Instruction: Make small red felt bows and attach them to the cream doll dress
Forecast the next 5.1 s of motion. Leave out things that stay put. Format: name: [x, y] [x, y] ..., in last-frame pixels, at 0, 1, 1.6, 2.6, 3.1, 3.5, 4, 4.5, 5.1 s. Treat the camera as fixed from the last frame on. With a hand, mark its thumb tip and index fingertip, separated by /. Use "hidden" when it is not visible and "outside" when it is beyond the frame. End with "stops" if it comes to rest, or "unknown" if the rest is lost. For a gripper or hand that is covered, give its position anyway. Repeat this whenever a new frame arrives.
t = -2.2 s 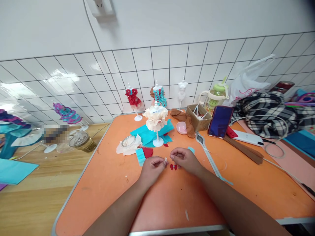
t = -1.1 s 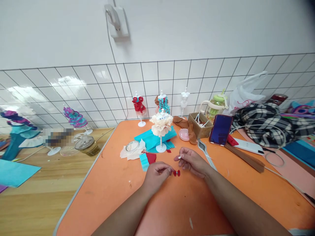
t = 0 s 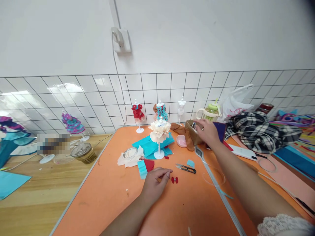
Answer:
small red bow: [175, 180] [175, 180] [175, 180] [172, 178] [172, 173] [171, 175] stops
left hand: [169, 173]/[173, 173] [169, 171]/[173, 175] [171, 177]/[176, 175] [172, 174]/[172, 179] [169, 174]/[171, 172] [168, 177]/[170, 174] [168, 177]/[171, 175] [168, 179]/[171, 176] [167, 180]/[171, 179]
right hand: [196, 126]/[193, 123] [173, 171]/[168, 171] [176, 166]/[174, 168] [178, 176]/[172, 153] [178, 174]/[173, 158] [177, 179]/[173, 173] [175, 179]/[172, 175] [176, 176]/[173, 176] [175, 176]/[173, 168]

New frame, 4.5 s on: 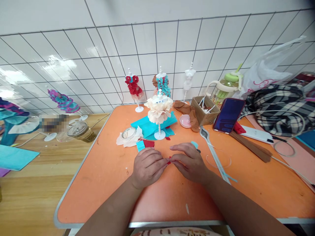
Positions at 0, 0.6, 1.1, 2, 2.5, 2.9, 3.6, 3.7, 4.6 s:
small red bow: [169, 161] [169, 161] [167, 151] [167, 150] [167, 153] [165, 154] [168, 153] [167, 152] [168, 146]
left hand: [166, 163]/[169, 161] [165, 164]/[168, 165] [165, 153]/[165, 153] [165, 150]/[164, 148] [156, 144]/[165, 156] [162, 150]/[162, 156] [166, 151]/[167, 157] [164, 149]/[166, 155] [161, 136]/[153, 128]
right hand: [175, 160]/[171, 161] [173, 161]/[171, 153] [174, 152]/[172, 147] [171, 151]/[171, 153] [174, 156]/[171, 158] [174, 157]/[169, 149] [173, 154]/[171, 152] [175, 154]/[172, 147] [172, 146]/[172, 146]

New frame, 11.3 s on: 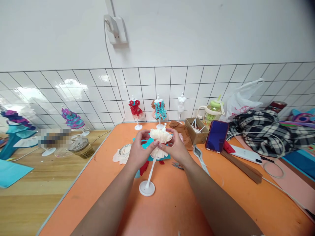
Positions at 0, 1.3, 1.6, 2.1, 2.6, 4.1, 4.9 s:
small red bow: hidden [155, 141] [156, 142] [157, 144] [157, 144] [157, 137] [177, 121]
mini mannequin with cream dress: [160, 142] [156, 143] [157, 144] [157, 146] [156, 146] [155, 138] [174, 121]
left hand: [157, 141]/[153, 133] [159, 144]/[157, 136] [160, 144]/[157, 137] [160, 147]/[159, 137] [157, 145]/[155, 139] [157, 139]/[151, 130] [164, 160]/[165, 154]
right hand: [159, 146]/[165, 131] [162, 144]/[161, 142] [163, 144]/[160, 143] [164, 143]/[160, 144] [165, 142]/[161, 141] [166, 141]/[168, 136] [173, 143]/[172, 145]

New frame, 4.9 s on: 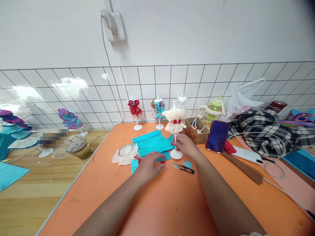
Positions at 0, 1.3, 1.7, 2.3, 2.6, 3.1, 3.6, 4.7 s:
small red bow: [177, 121] [178, 129] stops
red fabric piece: [140, 161] [144, 167] [143, 165] [143, 171] [144, 170] [141, 174] [142, 176] [163, 172]
cream fabric scrap: [125, 155] [125, 155] [125, 155] [128, 148] [129, 146] [132, 155] [137, 158] [126, 155]
small turquoise fabric strip: [134, 166] hidden [136, 170] [132, 162] [131, 159] [133, 162] hidden [126, 162]
left hand: [165, 162]/[165, 156] [143, 167]/[146, 162] [136, 165]/[137, 161] unknown
right hand: [174, 143]/[173, 146] [176, 164]/[174, 163] [173, 165]/[170, 165] [142, 176]/[146, 171] [145, 175]/[148, 170] [139, 180]/[136, 165] [137, 180]/[137, 168] [165, 166]/[162, 173]

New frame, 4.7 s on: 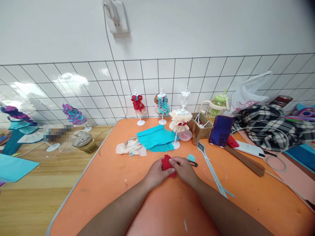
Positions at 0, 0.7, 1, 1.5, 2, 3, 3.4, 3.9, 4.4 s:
red fabric piece: [167, 164] [166, 162] [162, 159] [163, 161] [167, 159] [159, 157] [157, 155] [157, 155] [158, 157]
black thread snips: [193, 163] [193, 163] [193, 163] [193, 163] [189, 162] [184, 159] [181, 156] [171, 162] [170, 159]
left hand: [176, 170]/[174, 163] [168, 159]/[169, 155] [167, 159]/[166, 156] [163, 159]/[165, 154] [166, 159]/[163, 155] [158, 152]/[160, 150] [154, 149]/[155, 147] [157, 152]/[155, 145] [162, 154]/[161, 152]
right hand: [169, 159]/[166, 165] [171, 160]/[168, 155] [167, 165]/[167, 161] [171, 161]/[167, 163] [178, 155]/[176, 159] [185, 161]/[188, 160] [180, 160]/[180, 159] [167, 162]/[167, 169] [168, 161]/[167, 166]

